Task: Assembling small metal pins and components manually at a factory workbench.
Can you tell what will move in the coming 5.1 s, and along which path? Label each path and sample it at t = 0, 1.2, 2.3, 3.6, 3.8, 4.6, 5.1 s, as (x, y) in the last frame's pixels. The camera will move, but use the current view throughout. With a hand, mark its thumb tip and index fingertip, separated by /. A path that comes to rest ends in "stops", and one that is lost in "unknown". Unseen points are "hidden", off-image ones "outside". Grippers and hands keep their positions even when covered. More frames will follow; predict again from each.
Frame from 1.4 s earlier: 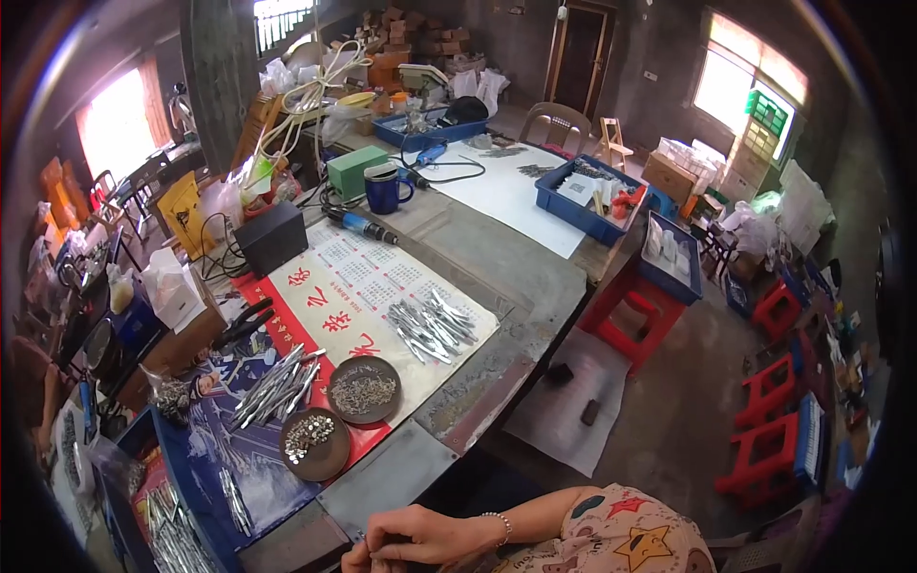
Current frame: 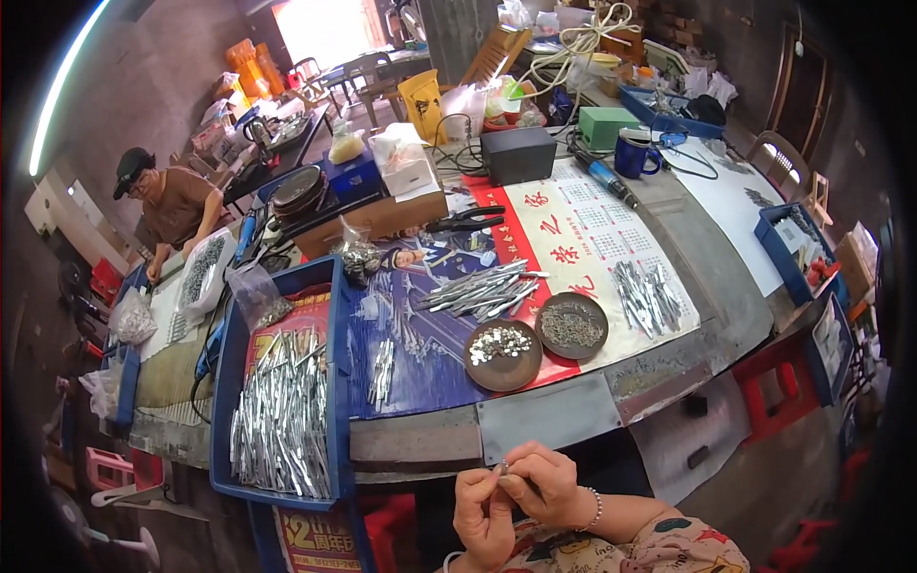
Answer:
white tissue pack: (403, 160) (403, 160) (403, 160) (403, 160) (403, 160) (403, 160) (428, 132)
slim silver metal piece: (503, 470) (492, 481) (475, 498) (466, 469) (471, 466) (418, 375) (422, 376)
left hand: (505, 487)/(504, 477) (492, 498)/(492, 483) (476, 514)/(475, 495) (465, 484)/(462, 469) (473, 491)/(469, 475) (411, 395)/(410, 383) (415, 400)/(416, 385)
right hand: (498, 478)/(509, 473) (496, 388)/(495, 372) (457, 236)/(450, 203) (467, 482)/(466, 481) (466, 473)/(475, 473) (395, 188)/(403, 134) (437, 156)/(447, 147)

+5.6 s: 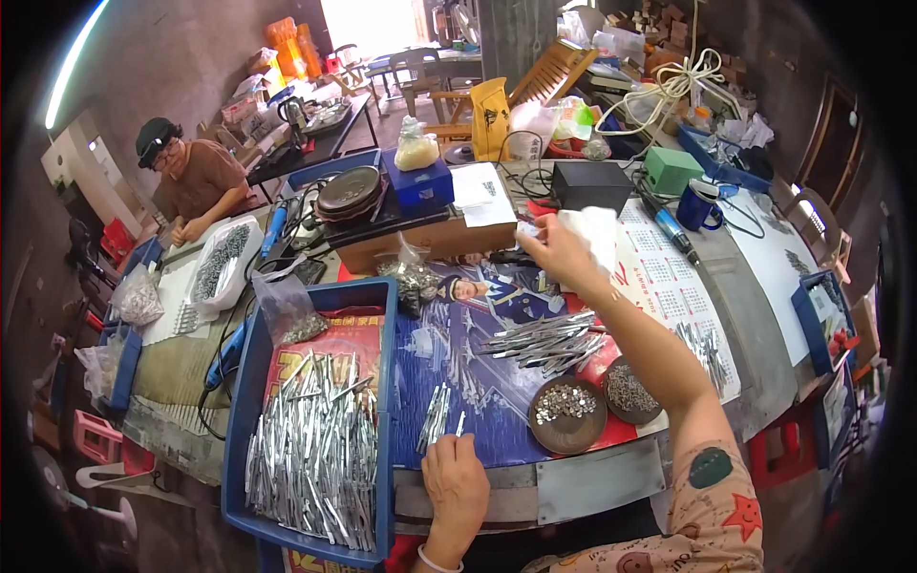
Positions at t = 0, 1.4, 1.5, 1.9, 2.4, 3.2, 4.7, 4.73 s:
paper slip with QR code: (483, 195) (219, 140) (201, 150) (163, 182) (139, 438) (479, 453) (562, 276) (555, 261)
left hand: (471, 453)/(473, 440) (473, 435)/(468, 422) (474, 432)/(469, 421) (475, 432)/(472, 422) (450, 434)/(448, 417) (427, 420)/(456, 390) (479, 425)/(492, 395) (488, 428)/(499, 399)
right hand: (526, 238)/(537, 230) (252, 199)/(274, 201) (237, 203)/(258, 204) (209, 217)/(230, 216) (302, 413)/(316, 408) (537, 469)/(524, 449) (533, 293)/(524, 288) (537, 275)/(529, 271)

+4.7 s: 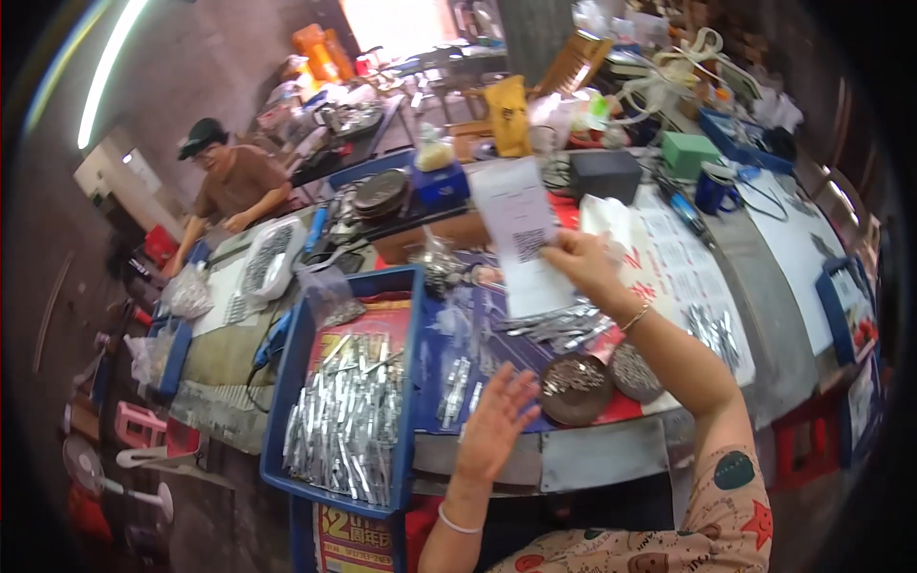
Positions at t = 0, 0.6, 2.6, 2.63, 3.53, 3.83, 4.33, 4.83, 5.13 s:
white tissue pack: (605, 223) (605, 223) (605, 223) (605, 223) (496, 168) stops
paper slip with QR code: (524, 239) (509, 177) (500, 210) stops
left hand: (493, 393)/(508, 369) (528, 442)/(537, 417) (544, 437)/(547, 414) (543, 437)/(547, 414) (545, 440)/(549, 418) (548, 439)/(552, 417) (542, 433)/(549, 412) (457, 447)/(457, 436) (476, 419)/(473, 404)
right hand: (542, 258)/(536, 255) (511, 175)/(512, 173) (563, 253)/(586, 205) (557, 260)/(577, 207) (497, 182)/(502, 178) (503, 183)/(499, 164) (587, 424)/(577, 409) (584, 463)/(581, 454) (583, 468)/(581, 459)

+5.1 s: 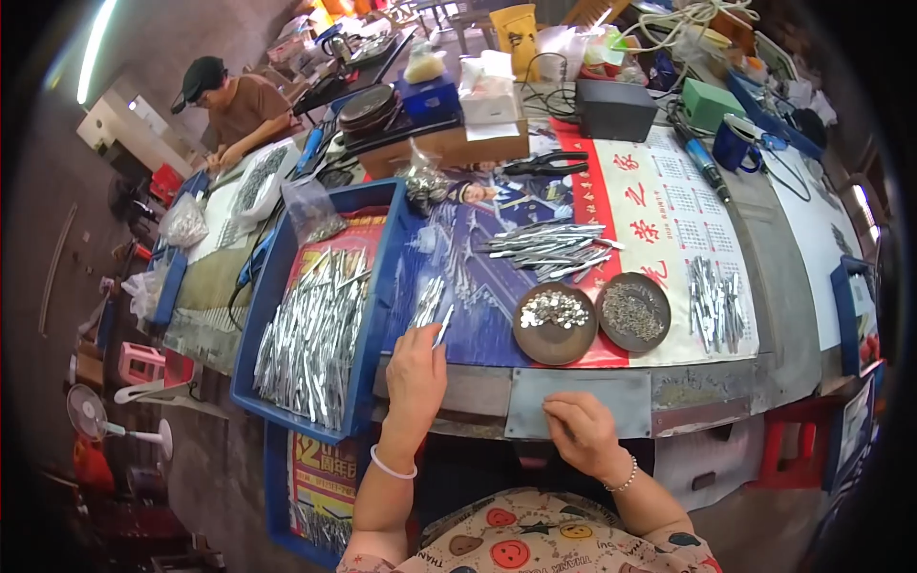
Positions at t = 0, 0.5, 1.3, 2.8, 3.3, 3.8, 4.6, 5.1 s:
slim silver metal piece: (444, 324) (452, 310) (519, 416) (537, 445) (534, 446) (522, 444) (507, 443) (508, 439)
left hand: (442, 348)/(439, 329) (440, 332)/(441, 325) (506, 434)/(511, 410) (530, 462)/(525, 452) (530, 462)/(526, 445) (512, 461)/(514, 446) (496, 464)/(496, 456) (499, 457)/(499, 443)
right hand: (553, 418)/(551, 407) (549, 423)/(550, 409) (520, 430)/(521, 420) (537, 441)/(542, 454) (525, 449)/(538, 451) (520, 436)/(533, 448) (506, 441)/(518, 456) (496, 447)/(502, 451)

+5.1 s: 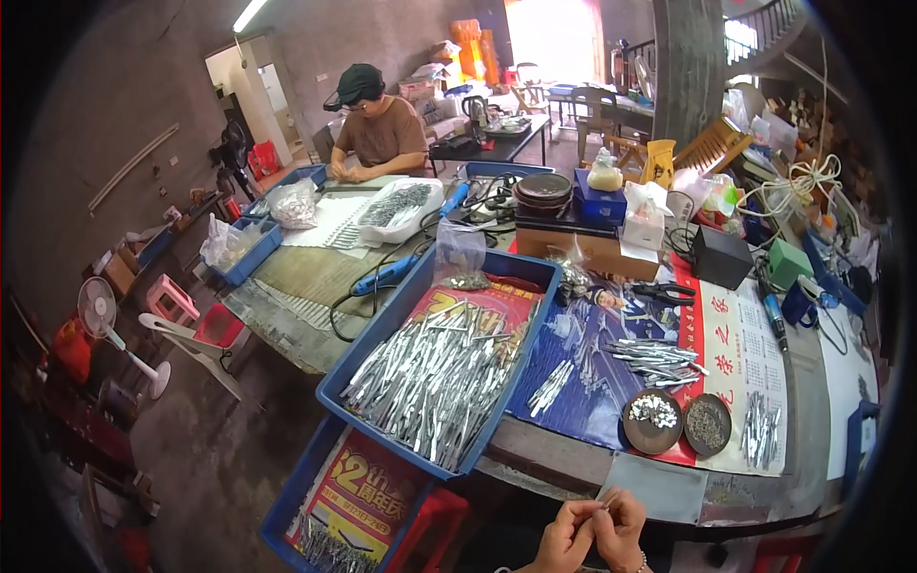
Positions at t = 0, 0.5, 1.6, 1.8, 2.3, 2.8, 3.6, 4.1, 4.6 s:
slim silver metal piece: (605, 504) (609, 513) (614, 522) (617, 520) (607, 525) (606, 531) (607, 532) (610, 521) (612, 524)
left hand: (591, 518)/(594, 507) (599, 520)/(596, 501) (609, 535)/(607, 524) (605, 534)/(605, 524) (598, 544)/(598, 526) (599, 538)/(596, 528) (604, 538)/(603, 526) stops
right hand: (598, 508)/(598, 513) (599, 517)/(643, 492) (611, 521)/(609, 530) (614, 522)/(619, 531) (640, 486)/(682, 462) (603, 527)/(608, 537) (612, 515)/(616, 528) (604, 525)/(608, 532) (604, 524)/(612, 532)

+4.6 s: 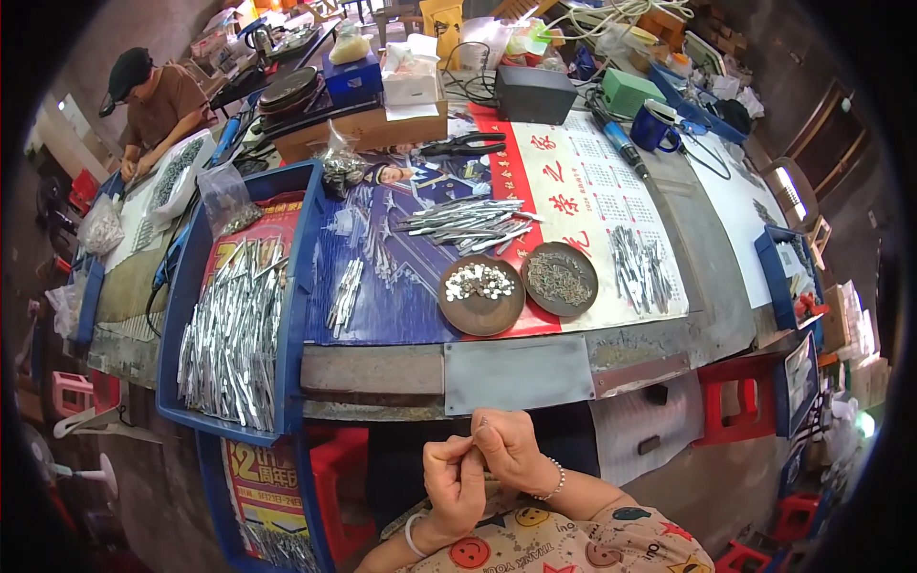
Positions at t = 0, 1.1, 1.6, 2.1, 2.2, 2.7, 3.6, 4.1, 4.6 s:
slim silver metal piece: (476, 434) (473, 441) hidden hidden hidden (450, 432) hidden hidden hidden
left hand: (477, 452)/(467, 446) (472, 454)/(464, 443) (450, 452)/(441, 431) (469, 453)/(462, 437) (461, 458)/(454, 442) (459, 458)/(452, 442) (458, 457)/(451, 438) stops
right hand: (467, 436)/(483, 442) (462, 439)/(481, 431) (445, 444)/(462, 437) (455, 440)/(471, 439) (463, 440)/(477, 437) (448, 453)/(465, 444) (449, 433)/(461, 406) (450, 447)/(460, 441) (456, 449)/(469, 436)

